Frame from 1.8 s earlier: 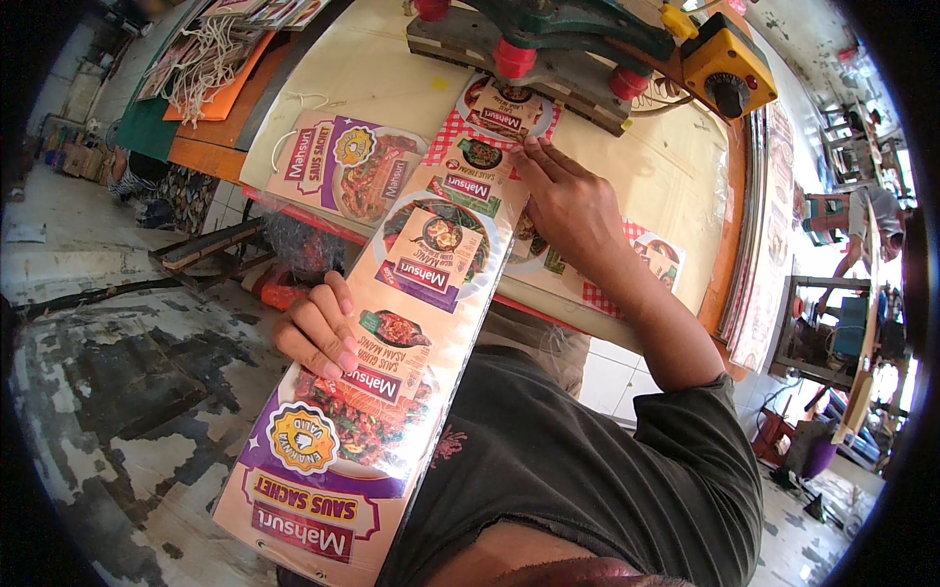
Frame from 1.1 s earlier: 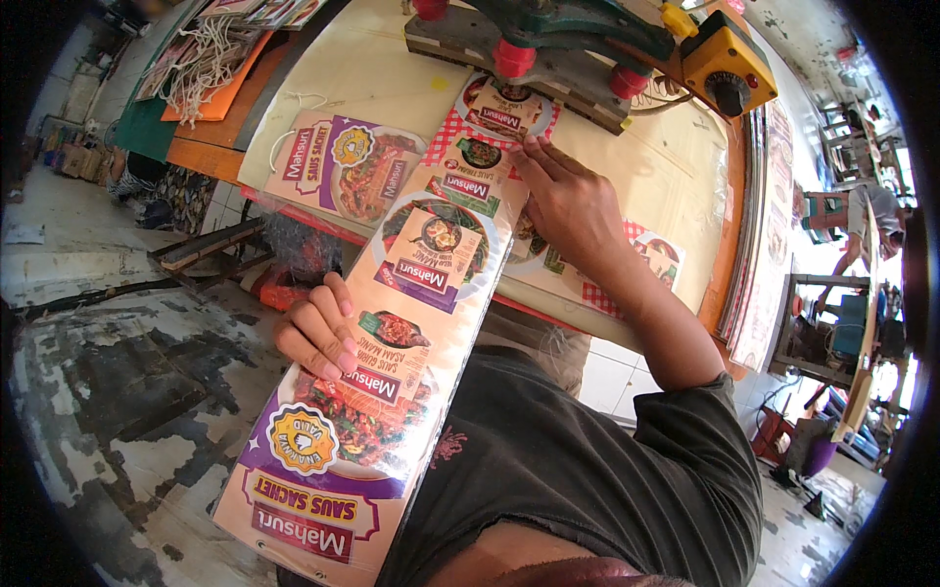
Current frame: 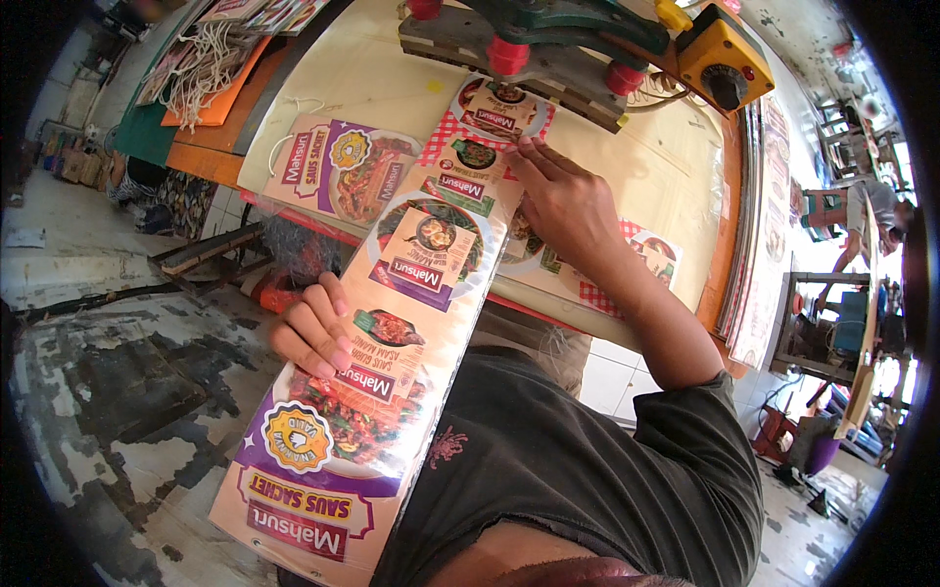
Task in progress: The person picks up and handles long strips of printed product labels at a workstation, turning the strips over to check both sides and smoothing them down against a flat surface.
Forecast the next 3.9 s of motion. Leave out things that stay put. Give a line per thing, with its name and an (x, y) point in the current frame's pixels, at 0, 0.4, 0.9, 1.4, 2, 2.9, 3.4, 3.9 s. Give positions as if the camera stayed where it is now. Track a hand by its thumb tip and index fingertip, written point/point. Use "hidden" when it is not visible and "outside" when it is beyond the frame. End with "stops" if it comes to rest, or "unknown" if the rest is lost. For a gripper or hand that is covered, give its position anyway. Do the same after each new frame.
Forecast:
long printed Mahsuri sauce label strip: (407, 285) (376, 271) (339, 260) (332, 254) (339, 251) (343, 246) (330, 257) (333, 251)
left hand: (319, 384)/(324, 369) (267, 335)/(279, 340) (210, 300)/(226, 324) (208, 287)/(216, 298) (231, 275)/(231, 281) (232, 279)/(233, 253) (236, 279)/(234, 257) (229, 254)/(237, 227)
right hand: (533, 183)/(520, 152) (527, 189)/(515, 164) (539, 183)/(526, 157) (535, 189)/(529, 145) (546, 185)/(529, 144) (543, 179)/(544, 173) (537, 171)/(543, 171) (551, 182)/(542, 191)

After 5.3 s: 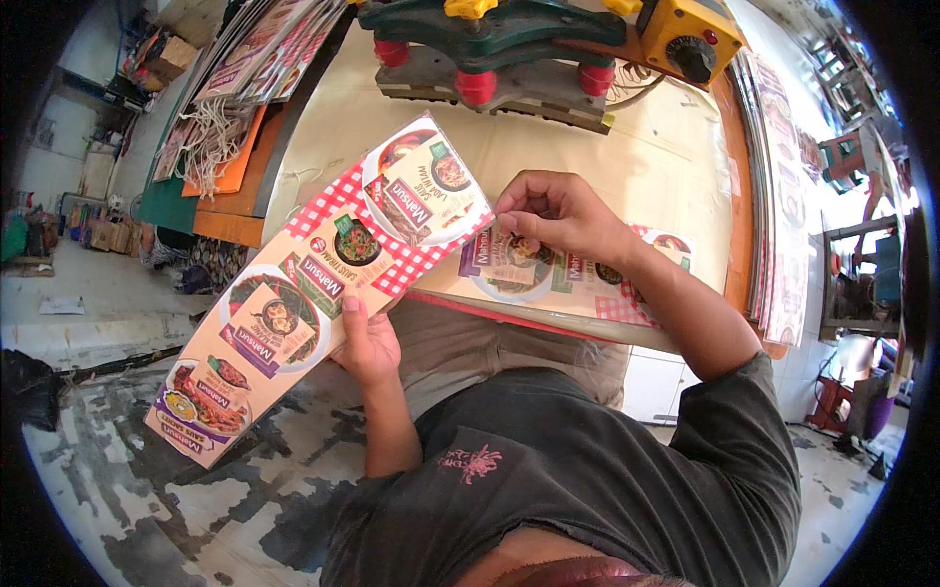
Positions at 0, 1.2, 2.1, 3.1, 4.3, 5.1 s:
left hand: (354, 299)/(317, 268) (348, 302)/(312, 274) (348, 304)/(308, 277) (361, 304)/(317, 272) (336, 320)/(303, 279) (340, 313)/(306, 272)
right hand: (510, 223)/(506, 219) (509, 220)/(504, 221) (509, 227)/(503, 224) (517, 239)/(517, 220) (526, 212)/(511, 176) (511, 249)/(522, 251)

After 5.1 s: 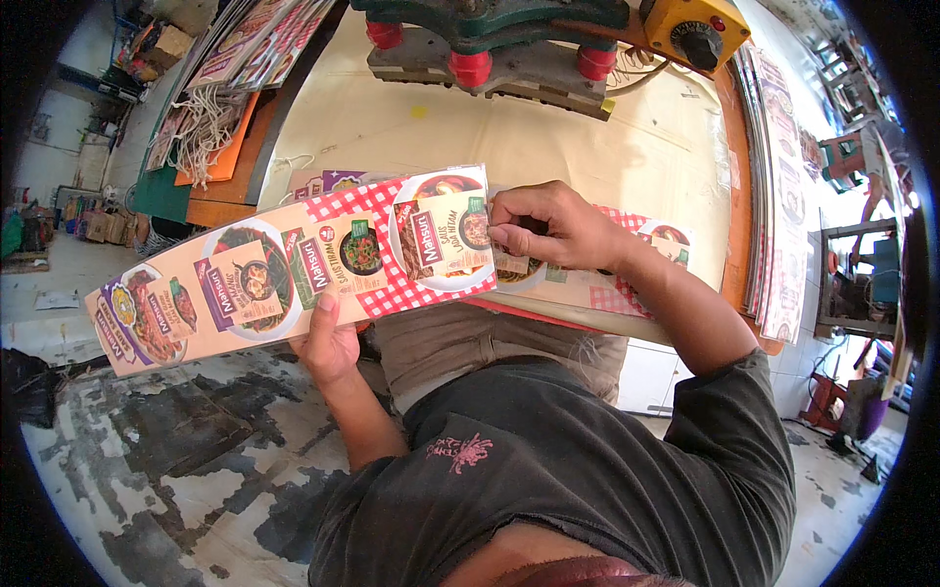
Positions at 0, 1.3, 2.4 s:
long printed Mahsuri sauce label strip: (272, 274) (255, 272) (279, 256)
left hand: (326, 301)/(292, 259) (275, 302)/(267, 264) (293, 299)/(284, 264)
right hand: (500, 236)/(512, 238) (529, 268)/(542, 263) (570, 545)/outside

